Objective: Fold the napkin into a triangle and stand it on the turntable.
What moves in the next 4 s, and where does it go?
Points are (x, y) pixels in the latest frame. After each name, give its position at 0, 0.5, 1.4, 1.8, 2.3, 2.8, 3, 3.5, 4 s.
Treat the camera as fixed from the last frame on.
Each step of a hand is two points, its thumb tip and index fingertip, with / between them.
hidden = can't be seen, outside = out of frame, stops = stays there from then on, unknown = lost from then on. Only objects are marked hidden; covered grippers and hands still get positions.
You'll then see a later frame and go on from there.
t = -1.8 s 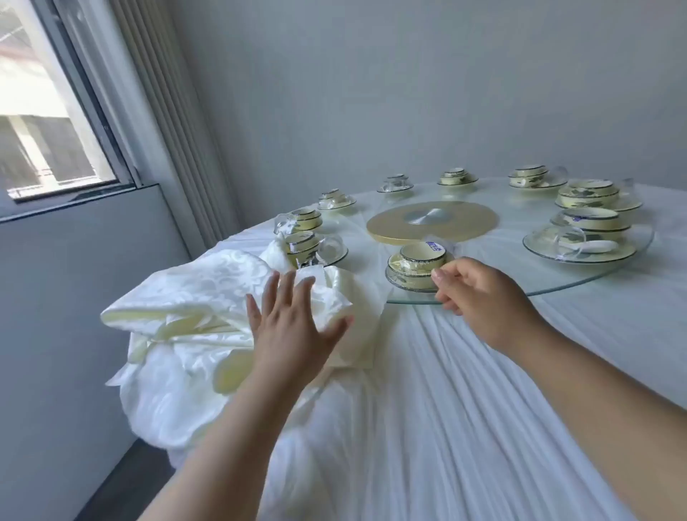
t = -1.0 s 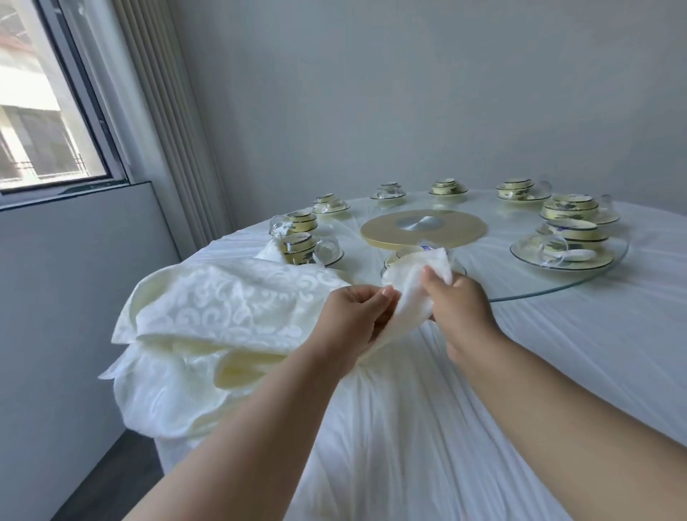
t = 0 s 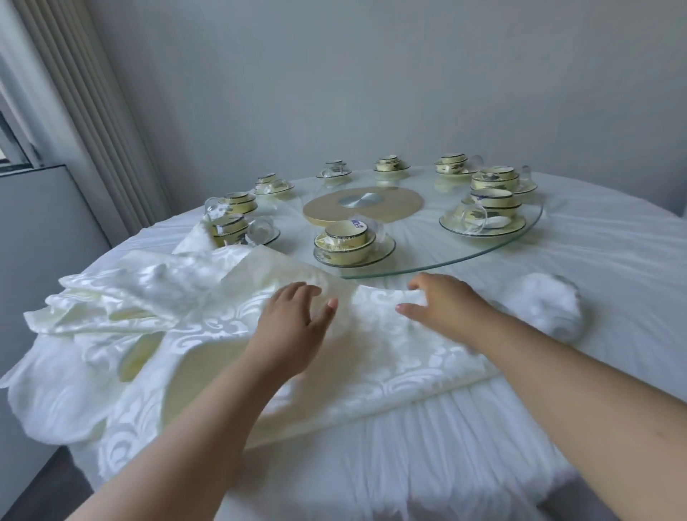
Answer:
white patterned satin napkin: (349, 360) (405, 355) (388, 367) (402, 383) (398, 384) (405, 289) (401, 302) (423, 316) (439, 330)
left hand: (333, 297)/(318, 289) (341, 317)/(316, 307) (265, 262)/(270, 283) (330, 276)/(350, 312) (359, 322)/(343, 335) (360, 226)/(356, 229) (351, 269)/(354, 273) (358, 266)/(373, 289) (354, 367)/(336, 363)
right hand: (396, 302)/(409, 285) (463, 281)/(496, 285) (385, 298)/(415, 298) (383, 301)/(399, 305) (369, 317)/(386, 318) (406, 218)/(421, 205) (405, 303)/(411, 280) (430, 263)/(457, 279) (474, 253)/(485, 273)

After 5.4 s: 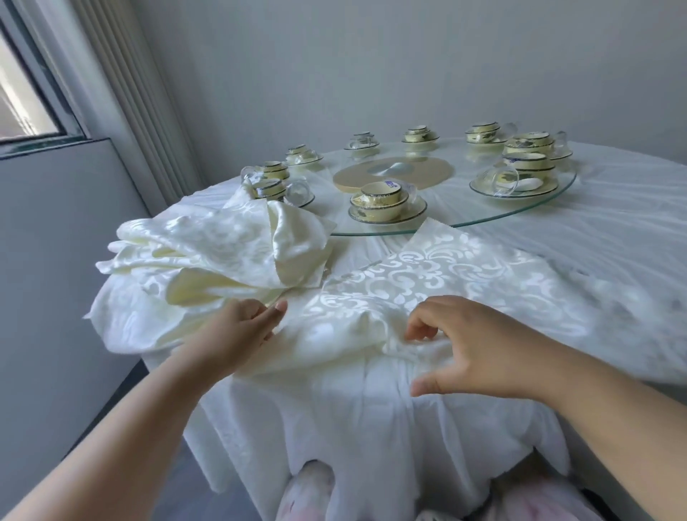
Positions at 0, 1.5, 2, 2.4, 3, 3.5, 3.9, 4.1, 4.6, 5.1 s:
white patterned satin napkin: (435, 292) (447, 329) (452, 324) (448, 321) (462, 311) (455, 315) (468, 321) (469, 310) (467, 302) (445, 296)
left hand: (285, 299)/(272, 329) (407, 253)/(385, 256) (420, 230)/(400, 236) (415, 238)/(404, 244) (460, 319)/(433, 275) (432, 268)/(404, 282) (424, 252)/(401, 252) (407, 239)/(394, 249) (469, 263)/(452, 244) (420, 337)/(404, 287)
right hand: (404, 393)/(405, 343) (443, 233)/(464, 236) (437, 231)/(447, 212) (441, 231)/(445, 212) (477, 314)/(477, 281) (538, 274)/(575, 259) (576, 293)/(610, 291) (583, 267)/(616, 256) (484, 262)/(491, 233) (520, 286)/(544, 258)

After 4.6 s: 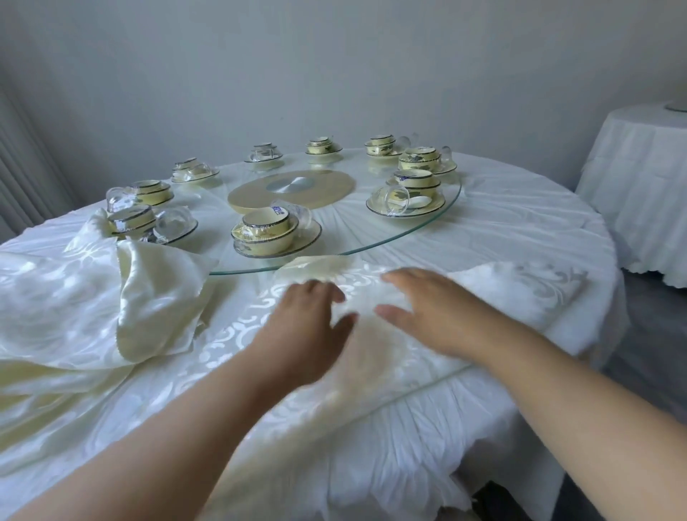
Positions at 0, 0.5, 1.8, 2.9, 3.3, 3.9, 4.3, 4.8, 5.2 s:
white patterned satin napkin: (360, 349) (336, 347) (297, 342) (319, 372) (338, 362) (346, 366) (344, 370) (381, 380) (368, 379)
left hand: (356, 306)/(339, 283) (289, 432)/(288, 343) outside/(147, 367) (220, 327)/(216, 333) (266, 305)/(229, 308) (265, 315)/(228, 299) (280, 327)/(275, 298) (332, 314)/(316, 270) (422, 357)/(403, 309)
right hand: (373, 302)/(380, 265) (413, 321)/(434, 283) (215, 383)/(230, 398) (271, 435)/(266, 390) (293, 427)/(288, 376) (256, 427)/(251, 358) (270, 456)/(262, 371) (431, 292)/(438, 291) (462, 306)/(490, 300)

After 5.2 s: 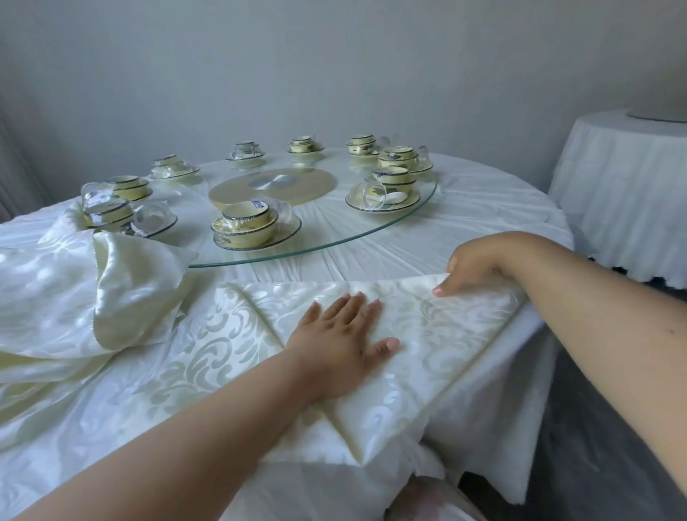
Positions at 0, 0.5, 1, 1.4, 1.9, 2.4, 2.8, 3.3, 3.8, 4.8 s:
white patterned satin napkin: (343, 365) (318, 361) (293, 369) (290, 379) (286, 391) (278, 388) (286, 384) (288, 380) (257, 179) (295, 364)
left hand: (393, 341)/(377, 297) (379, 315)/(373, 293) (234, 318)/(234, 328) (232, 314)/(245, 310) (246, 297)/(261, 297) (239, 294)/(258, 297) (237, 307)/(239, 286) (239, 302)/(212, 308) (231, 89)/(183, 86) (277, 330)/(245, 342)
right hand: (433, 295)/(458, 288) (400, 224)/(390, 244) (290, 285)/(306, 284) (267, 282)/(279, 278) (267, 292)/(283, 283) (294, 390)/(263, 345) (259, 285)/(276, 277) (250, 302)/(273, 285) (244, 99)/(287, 93) (294, 327)/(316, 319)

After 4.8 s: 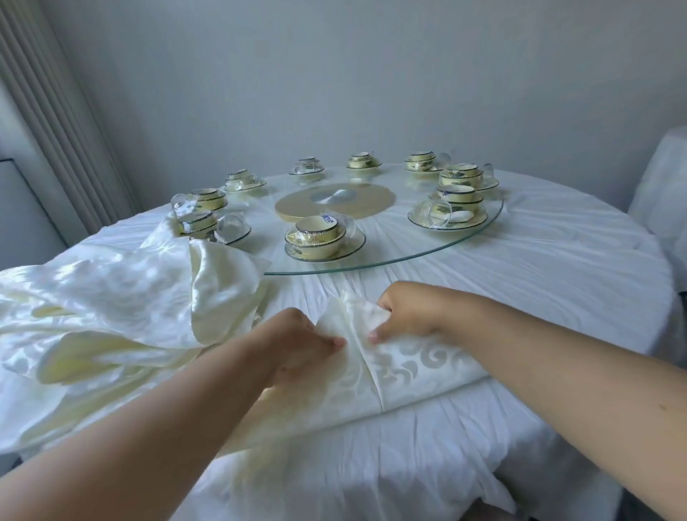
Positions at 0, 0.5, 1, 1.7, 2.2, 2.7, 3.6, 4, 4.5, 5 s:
white patterned satin napkin: (365, 376) (362, 380) (358, 369) (369, 370) (364, 367) (410, 368) (415, 373) (414, 375) (400, 326) (388, 315)
left hand: (349, 341)/(320, 350) (320, 336)/(304, 349) (324, 333)/(311, 346) (339, 329)/(355, 320) (328, 325)/(352, 318) (426, 386)/(407, 331) (411, 386)/(409, 335) (410, 383)/(408, 340) (374, 310)/(408, 347) (360, 305)/(354, 318)
right hand: (365, 340)/(385, 334) (362, 339)/(382, 337) (359, 323)/(379, 326) (339, 294)/(356, 295) (318, 314)/(338, 315) (435, 294)/(452, 309) (440, 343)/(406, 339) (467, 482)/(410, 416) (402, 309)/(412, 325) (408, 310)/(405, 297)

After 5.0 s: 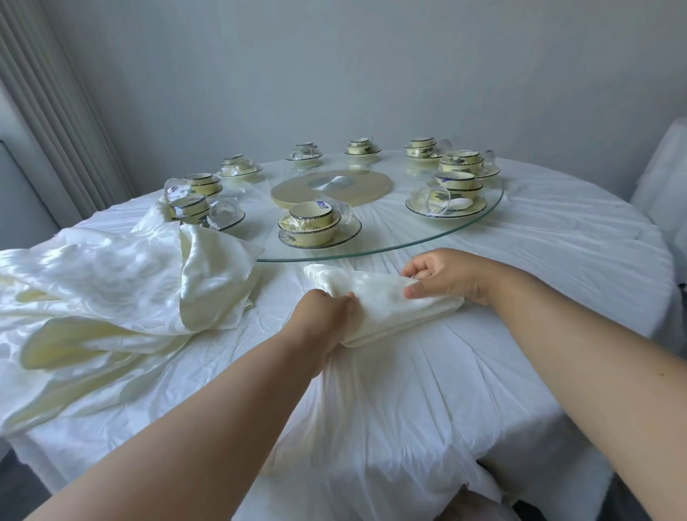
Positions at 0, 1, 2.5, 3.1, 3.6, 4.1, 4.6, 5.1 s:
white patterned satin napkin: (381, 303) (380, 305) (366, 308) (364, 312) (360, 308) (359, 295) (376, 291) (443, 222)
left hand: (352, 293)/(347, 306) (373, 298)/(360, 283) (379, 333)/(339, 277) (343, 304)/(331, 277) (313, 326)/(355, 313) (319, 319)/(346, 310) (344, 266)/(329, 274) (377, 246)/(363, 274)
right hand: (401, 298)/(399, 285) (390, 284)/(416, 293) (356, 272)/(354, 259) (387, 317)/(367, 290) (378, 315)/(363, 292) (345, 294)/(361, 301) (367, 268)/(396, 272) (438, 197)/(458, 210)

